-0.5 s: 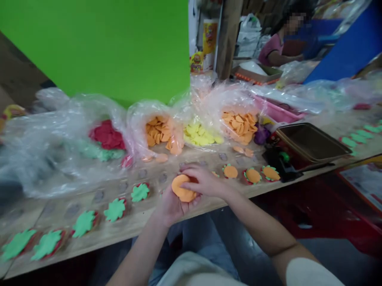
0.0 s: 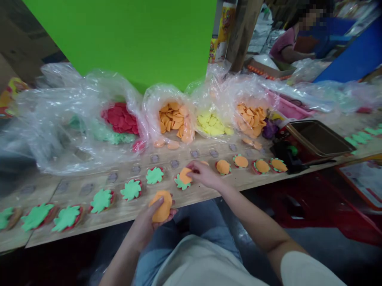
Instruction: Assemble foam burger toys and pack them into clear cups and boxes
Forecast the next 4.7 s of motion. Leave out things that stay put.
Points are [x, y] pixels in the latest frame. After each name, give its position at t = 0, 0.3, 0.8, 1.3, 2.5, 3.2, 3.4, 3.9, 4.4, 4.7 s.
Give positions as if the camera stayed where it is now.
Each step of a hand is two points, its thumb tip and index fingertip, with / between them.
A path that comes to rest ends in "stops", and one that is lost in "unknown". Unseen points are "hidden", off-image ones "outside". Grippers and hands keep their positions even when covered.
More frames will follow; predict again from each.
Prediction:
orange foam bun disc: hidden hidden hidden [158, 205] [154, 192] [153, 176] stops
orange foam bun disc: hidden hidden hidden hidden hidden hidden hidden [135, 202] [126, 214] [127, 196]
orange foam bun disc: [161, 207] [173, 204] [181, 206] [155, 212] [136, 209] [141, 200] [138, 209] [130, 209] [125, 217] [117, 207]
left hand: [166, 202]/[170, 196] [178, 207]/[175, 186] [184, 209]/[181, 189] [149, 196]/[165, 194] [126, 194]/[141, 188] [147, 199]/[145, 188] [145, 204]/[146, 192] [124, 208]/[139, 202] [127, 205]/[134, 206] [120, 206]/[127, 199]
right hand: [191, 173]/[189, 168] [184, 179]/[181, 178] [193, 186]/[185, 178] [159, 195]/[159, 191] [156, 184]/[158, 183] [167, 185]/[156, 176] [165, 186]/[156, 176] [138, 195]/[140, 189] [140, 216]/[126, 215] [139, 203]/[139, 189]

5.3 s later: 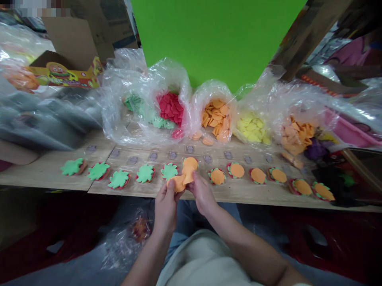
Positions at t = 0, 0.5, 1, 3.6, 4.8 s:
orange foam bun disc: [188, 174] [183, 164] [168, 171] stops
orange foam bun disc: [178, 184] [157, 187] [160, 195] [144, 174] [144, 174]
left hand: [174, 181]/[178, 178] [153, 186]/[158, 182] [160, 190]/[157, 177] [228, 177]/[224, 168] [96, 208]/[97, 200]
right hand: [195, 170]/[185, 174] [182, 167]/[179, 162] [176, 182]/[168, 178] [303, 139]/[303, 133] [113, 179]/[109, 178]

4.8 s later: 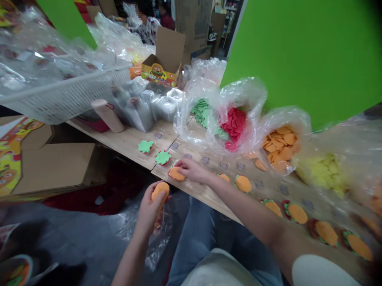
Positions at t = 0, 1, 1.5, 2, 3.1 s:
orange foam bun disc: hidden [165, 181] [159, 195] [161, 156] [160, 157]
orange foam bun disc: [160, 191] [160, 191] [148, 181] [156, 179] [144, 146]
left hand: [166, 190]/[164, 182] [160, 175]/[169, 176] [148, 177]/[152, 174] [157, 176]/[156, 162] [140, 151]/[138, 147]
right hand: [180, 169]/[176, 167] [173, 174]/[171, 170] [166, 186]/[161, 181] [163, 152]/[161, 149] [147, 143]/[148, 142]

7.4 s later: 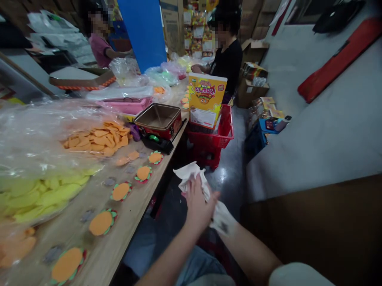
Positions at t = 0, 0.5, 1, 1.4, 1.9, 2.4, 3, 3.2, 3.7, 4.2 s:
white wiping cloth: [200, 191] [203, 180] [176, 182] [149, 184] hidden hidden hidden hidden hidden hidden

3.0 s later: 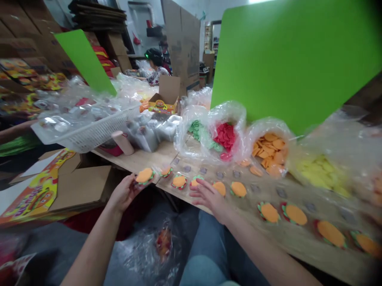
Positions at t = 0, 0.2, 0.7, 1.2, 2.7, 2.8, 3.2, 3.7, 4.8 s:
foam burger in clear cup: [145, 176] [177, 198] [244, 229] [261, 231] [271, 240] [275, 238] [269, 224] [276, 240] outside
orange foam bun disc: [144, 175] [177, 197] [243, 228] [262, 231] [271, 240] [275, 239] [270, 224] [277, 240] outside
left hand: [138, 177]/[139, 177] [168, 195]/[166, 197] [234, 218]/[233, 217] [251, 224]/[248, 225] [264, 219]/[265, 218] [265, 219]/[267, 218] [286, 231]/[267, 210] [297, 249]/[278, 219] outside
right hand: [201, 182]/[195, 181] [202, 192]/[200, 179] [256, 263]/[254, 237] [287, 228]/[281, 238] [297, 236]/[291, 246] [298, 234]/[293, 245] [295, 219]/[286, 228] [285, 216]/[288, 230] outside

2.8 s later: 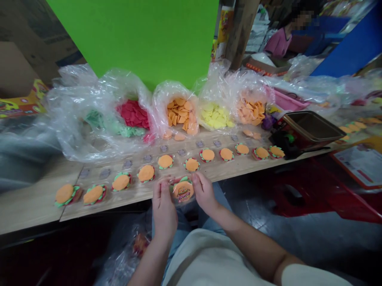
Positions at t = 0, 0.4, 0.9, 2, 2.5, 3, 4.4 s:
foam burger in clear cup: [183, 191] [179, 182] [186, 190] [201, 248] [210, 254] [214, 252] [225, 181]
orange foam bun disc: [183, 191] [179, 182] [187, 190] [201, 249] [210, 257] [214, 254] [226, 180]
left hand: [165, 184]/[172, 180] [182, 182]/[171, 173] [191, 190]/[183, 174] [190, 236]/[193, 233] [204, 247]/[205, 243] [208, 245]/[206, 240] [235, 182]/[227, 174]
right hand: [194, 177]/[194, 186] [190, 167]/[189, 177] [185, 169]/[192, 177] [205, 226]/[212, 236] [216, 250]/[218, 253] [221, 248]/[222, 247] [234, 184]/[227, 178]

